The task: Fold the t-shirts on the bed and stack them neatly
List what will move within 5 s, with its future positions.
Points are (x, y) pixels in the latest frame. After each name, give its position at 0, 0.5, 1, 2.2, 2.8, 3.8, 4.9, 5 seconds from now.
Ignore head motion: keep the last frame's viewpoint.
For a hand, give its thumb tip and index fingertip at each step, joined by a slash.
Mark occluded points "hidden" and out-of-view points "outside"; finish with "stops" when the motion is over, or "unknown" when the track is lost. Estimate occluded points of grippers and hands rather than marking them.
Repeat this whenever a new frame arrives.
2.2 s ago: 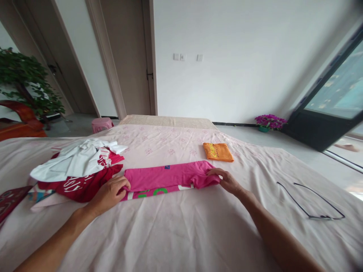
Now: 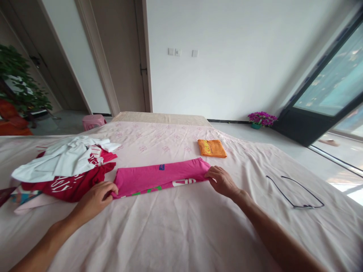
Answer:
left hand: (112, 195)/(115, 195) (146, 179)/(151, 173) (144, 178)/(145, 167) (138, 184)/(142, 174) (119, 175)/(118, 170) (120, 174)/(121, 168) (122, 173)/(118, 165) (124, 172)/(119, 164)
right hand: (210, 178)/(205, 179) (203, 161)/(198, 154) (198, 164)/(196, 159) (202, 160)/(203, 157) (201, 161)/(201, 159) stops

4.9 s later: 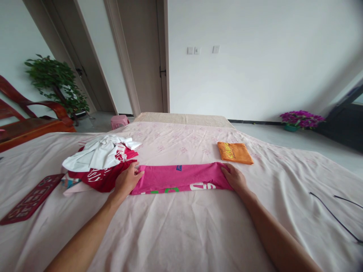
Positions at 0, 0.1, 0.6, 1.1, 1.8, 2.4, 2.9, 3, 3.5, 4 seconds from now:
left hand: (142, 171)/(139, 163) (144, 170)/(140, 162) (144, 161)/(141, 156) (144, 163)/(142, 155) (160, 170)/(161, 168) (160, 174)/(161, 164) (169, 178)/(174, 168) (176, 184)/(181, 172) (161, 188)/(164, 174) (158, 189)/(163, 176)
right hand: (222, 167)/(221, 166) (222, 167)/(221, 166) (224, 165)/(222, 163) (225, 165)/(224, 161) (222, 177)/(217, 178) (202, 172)/(198, 163) (209, 179)/(208, 166) (204, 183)/(203, 169) (222, 177)/(220, 167) (226, 170)/(232, 164)

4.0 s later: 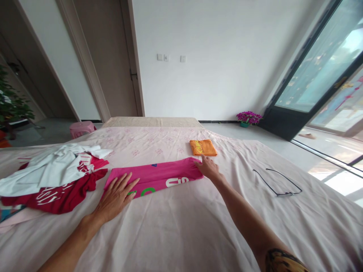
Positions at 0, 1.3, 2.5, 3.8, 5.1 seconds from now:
left hand: (134, 193)/(139, 179) (133, 187)/(134, 175) (124, 169)/(123, 171) (134, 175)/(134, 168) (181, 173)/(181, 169)
right hand: (196, 162)/(201, 157) (195, 160)/(194, 153) (192, 156)/(191, 157) (190, 173)/(188, 170) (197, 168)/(194, 161)

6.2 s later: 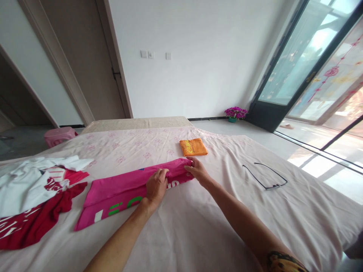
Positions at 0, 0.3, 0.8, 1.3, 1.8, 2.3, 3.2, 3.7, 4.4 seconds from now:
pink t-shirt with green and white lettering: (138, 189) (134, 188) (132, 187) (141, 184) (141, 184) (142, 185) (142, 185) (141, 185) (157, 178)
left hand: (165, 178)/(169, 172) (164, 177)/(163, 177) (161, 187)/(163, 176) (123, 183)/(127, 177) (100, 198)/(107, 189) (88, 200)/(91, 202) (95, 192)/(90, 183) (98, 193)/(96, 195) (147, 172)/(144, 171)
right hand: (185, 166)/(186, 158) (191, 167)/(190, 162) (165, 176)/(165, 164) (163, 168)/(161, 162) (165, 181)/(161, 170) (165, 181)/(161, 170) (167, 182)/(162, 175) (167, 183)/(163, 177) (167, 185)/(162, 180)

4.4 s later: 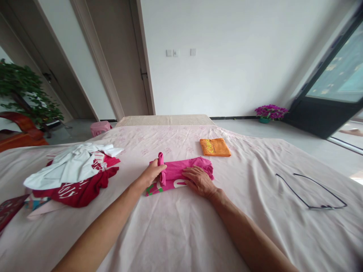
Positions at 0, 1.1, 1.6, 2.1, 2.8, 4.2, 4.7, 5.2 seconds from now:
pink t-shirt with green and white lettering: (176, 173) (180, 172) (179, 172) (179, 172) (179, 171) (162, 175) stops
left hand: (167, 166)/(164, 165) (174, 177)/(175, 167) (171, 192)/(173, 176) (168, 177)/(167, 184) (180, 183)/(176, 169) unknown
right hand: (185, 182)/(181, 176) (185, 183)/(179, 175) (183, 183)/(180, 176) (184, 182)/(181, 176) (183, 177)/(180, 175) (185, 177)/(181, 170) (184, 176)/(180, 170) (178, 177)/(175, 173)

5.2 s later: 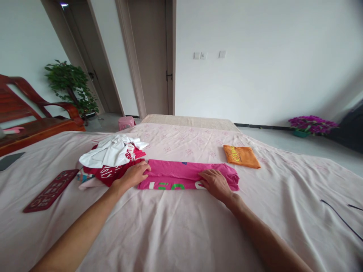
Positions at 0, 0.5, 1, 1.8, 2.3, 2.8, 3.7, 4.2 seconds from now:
left hand: (147, 173)/(151, 172) (150, 158)/(152, 157) (156, 156)/(156, 152) (151, 163)/(152, 162) (159, 161)/(161, 159) (158, 156)/(157, 156) (148, 170)/(148, 164) (146, 174)/(149, 174)
right hand: (202, 180)/(199, 176) (204, 173)/(201, 173) (190, 170)/(187, 170) (188, 166)/(188, 169) (191, 164)/(191, 163) (193, 164)/(192, 165) (202, 177)/(198, 178) (203, 178)/(200, 178)

